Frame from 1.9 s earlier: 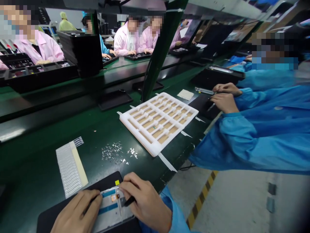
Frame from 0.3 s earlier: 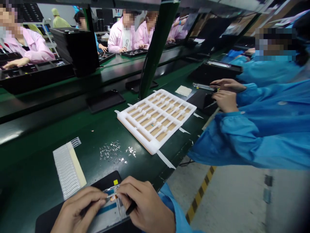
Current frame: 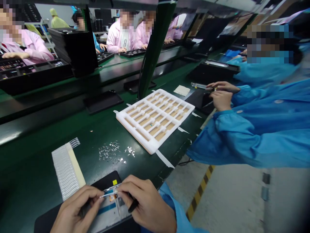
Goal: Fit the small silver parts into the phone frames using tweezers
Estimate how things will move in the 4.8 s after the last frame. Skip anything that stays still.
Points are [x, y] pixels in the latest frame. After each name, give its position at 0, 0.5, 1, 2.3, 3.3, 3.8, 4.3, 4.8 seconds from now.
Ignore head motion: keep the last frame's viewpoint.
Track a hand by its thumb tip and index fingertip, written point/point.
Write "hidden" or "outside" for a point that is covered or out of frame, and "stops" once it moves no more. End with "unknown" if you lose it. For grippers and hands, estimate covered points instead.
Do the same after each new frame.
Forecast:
silver phone frame with blue strips: [108, 209] [109, 209] [107, 211] [104, 210] [107, 208] [108, 206] [86, 172] [82, 107]
black tweezers: [133, 206] [134, 206] [131, 208] [126, 202] [132, 194] [143, 199] [140, 194] [138, 189]
left hand: [103, 201]/[103, 198] [103, 203]/[104, 199] [104, 204]/[107, 201] [92, 213]/[99, 199] [103, 220]/[110, 195] [100, 215]/[104, 196] [81, 187]/[76, 169] [79, 112]/[76, 108]
right hand: [121, 191]/[116, 194] [120, 192]/[116, 195] [120, 192]/[116, 196] [127, 189]/[117, 191] [125, 200]/[117, 188] [135, 183]/[130, 182] [133, 179]/[129, 182] [135, 176]/[130, 180]

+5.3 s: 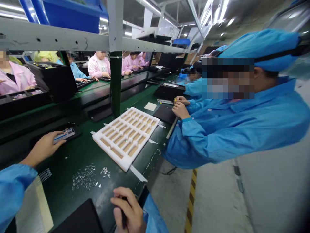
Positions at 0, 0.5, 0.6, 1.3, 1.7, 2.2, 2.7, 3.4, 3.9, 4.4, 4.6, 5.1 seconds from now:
silver phone frame with blue strips: [63, 135] [30, 153] stops
black tweezers: [124, 214] [114, 183] [114, 183] [113, 181] [113, 180] [115, 179] [114, 177] [112, 180] [111, 181] [109, 180] [110, 178] [106, 180]
left hand: [68, 138]/[65, 134] [96, 211]/[99, 201] [95, 210]/[99, 201] [93, 212]/[98, 203] [93, 212]/[99, 204] [90, 212]/[98, 204] [91, 212]/[98, 202] [94, 213]/[99, 203] [94, 213]/[98, 202] [90, 210]/[95, 198] [92, 210]/[93, 196] [94, 207]/[93, 192]
right hand: [119, 207]/[112, 201] [105, 184]/[106, 183] [104, 186]/[105, 184] [103, 184]/[105, 184] [102, 183]/[105, 183] [105, 181]/[107, 181] [105, 179]/[106, 178] [103, 182]/[102, 181] [103, 182]/[101, 183] [101, 182]/[100, 182] [102, 180]/[101, 180] [95, 183]/[98, 185]

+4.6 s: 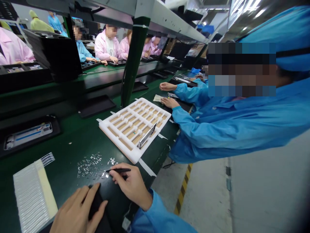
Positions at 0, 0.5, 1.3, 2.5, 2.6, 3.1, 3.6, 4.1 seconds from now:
left hand: [101, 203]/[100, 186] [102, 199]/[100, 183] [102, 198]/[98, 179] [103, 198]/[103, 181] [103, 198]/[103, 181] [101, 195]/[103, 177] stops
right hand: [110, 171]/[108, 171] [102, 174]/[105, 175] [107, 173]/[108, 173] [107, 170]/[109, 169] [107, 171]/[109, 170] [107, 167]/[111, 173] [111, 173]/[111, 173] [112, 176]/[110, 176]

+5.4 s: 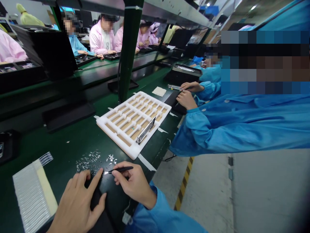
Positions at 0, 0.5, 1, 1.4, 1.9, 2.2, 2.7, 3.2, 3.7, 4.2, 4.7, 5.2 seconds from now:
left hand: [100, 190]/[102, 170] [101, 190]/[102, 171] [101, 191]/[101, 172] [100, 192]/[101, 172] [101, 192]/[107, 178] [101, 192]/[107, 177] [100, 191]/[108, 176] [101, 190]/[109, 175] [101, 191]/[103, 181] [101, 191]/[102, 179] [101, 190]/[103, 175] [102, 191]/[104, 175]

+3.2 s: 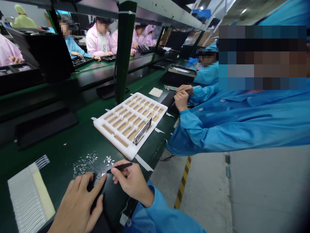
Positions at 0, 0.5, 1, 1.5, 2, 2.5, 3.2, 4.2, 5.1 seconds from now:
black tweezers: [120, 168] [115, 170] [116, 170] [117, 169] [116, 170] [117, 164] [119, 168] [119, 170] [130, 168]
left hand: [98, 192]/[106, 177] [98, 193]/[99, 183] [97, 193]/[99, 181] [98, 192]/[100, 177] [99, 193]/[100, 177] [98, 193]/[103, 176] [98, 192]/[102, 174] [98, 192]/[102, 174] [132, 165]/[134, 162]

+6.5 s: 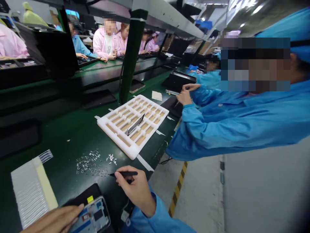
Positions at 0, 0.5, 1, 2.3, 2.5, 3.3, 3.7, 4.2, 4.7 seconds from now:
black tweezers: [124, 174] [124, 184] [102, 197] [104, 207] [104, 210] [111, 199] [118, 193] [122, 202] [98, 227]
silver phone frame with blue strips: [101, 191] [82, 224] [80, 231] [80, 229] outside outside outside outside outside
right hand: [116, 173]/[115, 174] [110, 184]/[108, 187] [89, 203]/[87, 205] [90, 211]/[84, 207] [89, 215]/[83, 212] [99, 202]/[94, 203] [108, 193]/[103, 195] [114, 199]/[101, 207] [95, 207]/[88, 214]

